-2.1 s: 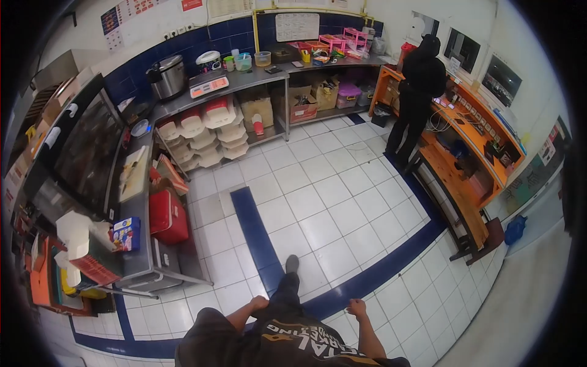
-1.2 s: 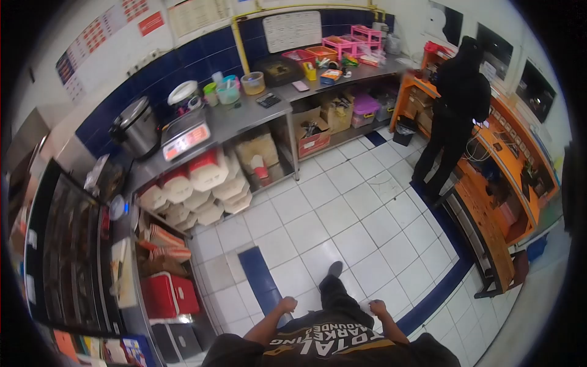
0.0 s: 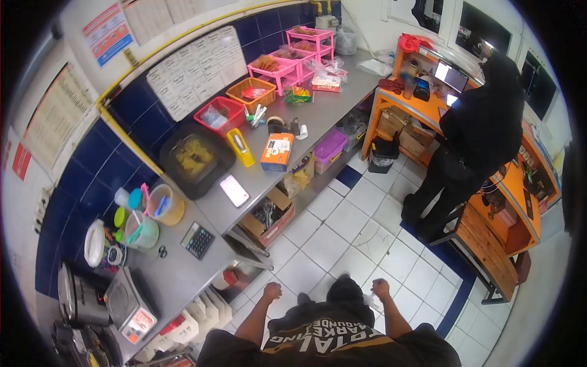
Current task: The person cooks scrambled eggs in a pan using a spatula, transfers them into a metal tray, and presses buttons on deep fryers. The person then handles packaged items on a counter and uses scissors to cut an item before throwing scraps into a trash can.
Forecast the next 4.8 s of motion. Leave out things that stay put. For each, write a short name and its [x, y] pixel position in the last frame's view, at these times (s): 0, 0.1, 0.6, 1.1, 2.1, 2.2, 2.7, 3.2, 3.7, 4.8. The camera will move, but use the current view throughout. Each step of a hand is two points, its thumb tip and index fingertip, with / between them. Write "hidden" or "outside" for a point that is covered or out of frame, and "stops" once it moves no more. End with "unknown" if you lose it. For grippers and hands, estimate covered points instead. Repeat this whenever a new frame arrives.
clear plastic measuring jug: hidden hidden hidden hidden [333, 34] [333, 34] [331, 41] [333, 40] [341, 49] [350, 54]
left hand: [281, 289]/[282, 290] [287, 270]/[288, 271] [324, 192]/[324, 196] [314, 127]/[318, 130] [327, 79]/[327, 80] [330, 79]/[329, 81] [311, 79]/[310, 80] [304, 70]/[304, 71] [289, 85]/[283, 85] [309, 68]/[305, 70]
right hand: [373, 280]/[372, 282] [372, 261]/[371, 261] [338, 162]/[335, 158] [322, 125]/[318, 121] [344, 56]/[342, 54] [341, 50]/[339, 47] [333, 45]/[333, 42] [337, 44]/[336, 42] [349, 48]/[350, 49] [353, 49]/[356, 48]

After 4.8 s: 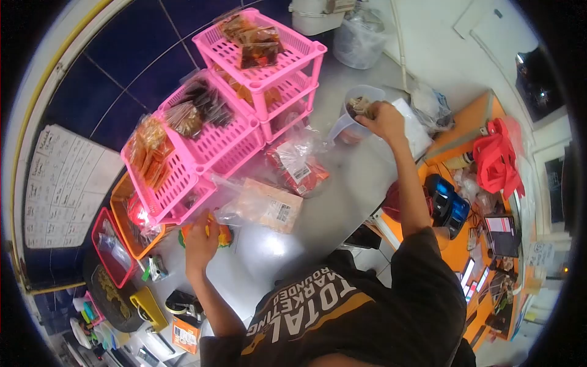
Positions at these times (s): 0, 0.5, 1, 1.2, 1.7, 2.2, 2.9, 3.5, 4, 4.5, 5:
bunch of brown seasoning sachets: [359, 107] [371, 110] [363, 117] [354, 115] [343, 184] hidden hidden hidden hidden hidden hidden
left hand: [214, 224]/[209, 213] [225, 242]/[220, 233] [233, 244]/[226, 233] [234, 249]/[225, 237] [281, 314]/[275, 305] outside outside outside outside outside outside
right hand: [367, 113]/[375, 110] [388, 92]/[391, 90] [357, 100]/[361, 98] [353, 105]/[353, 103] [241, 311]/[230, 316] outside outside outside outside outside unknown

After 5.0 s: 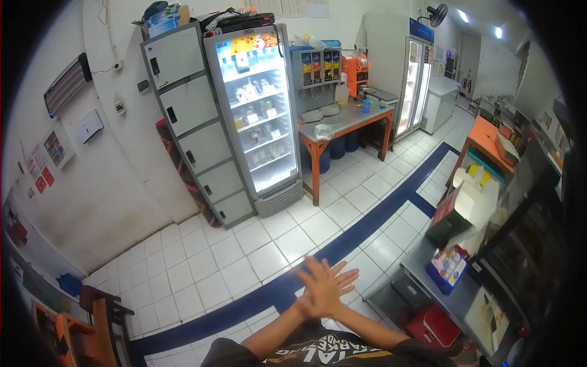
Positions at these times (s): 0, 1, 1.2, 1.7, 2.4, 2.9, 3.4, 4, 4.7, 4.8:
clear plastic bag: [323, 131] [323, 131] [323, 131] [325, 132] [396, 131] [430, 132] [431, 130] [432, 127] [396, 106] [389, 105]
left hand: [323, 266]/[347, 262] [333, 150]/[341, 156] [334, 142]/[339, 146] [324, 129]/[320, 122] [393, 123]/[393, 126] [430, 127]/[434, 128] [453, 131]/[456, 132] [408, 110]/[407, 111] [383, 106]/[381, 107] [385, 106]/[384, 107]
right hand: [301, 290]/[306, 266] [342, 158]/[341, 161] [351, 163]/[352, 160] [364, 152]/[367, 151] [397, 126]/[395, 128] [429, 126]/[429, 124] [452, 127]/[454, 126] [432, 120]/[432, 122] [395, 101]/[395, 102] [388, 100]/[389, 101]

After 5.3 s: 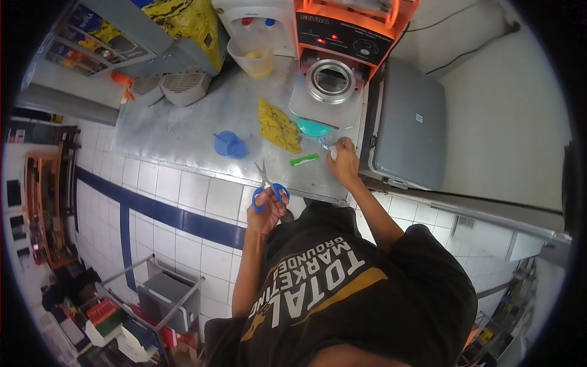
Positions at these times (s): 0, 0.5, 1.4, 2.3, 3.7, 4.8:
clear plastic bag: [333, 152] [321, 157] [305, 162] [245, 336] outside hidden
blue-handled scissors: [268, 188] [273, 197] [270, 213] [270, 358] hidden [207, 364]
green wrapper strip: [305, 160] [303, 160] [296, 158] [244, 329] hidden hidden
blue and white wrapper strip: [324, 144] [312, 153] hidden hidden hidden hidden
yellow trash can lid: [307, 361] [307, 361] [307, 361] [307, 361] outside outside
left hand: [263, 191]/[280, 192] [263, 202]/[285, 197] [257, 225]/[285, 213] [266, 361]/[268, 353] outside [210, 366]/[210, 363]
right hand: [330, 155]/[335, 147] [321, 160]/[318, 151] [303, 164]/[305, 161] [250, 340]/[250, 337] outside outside/[212, 366]

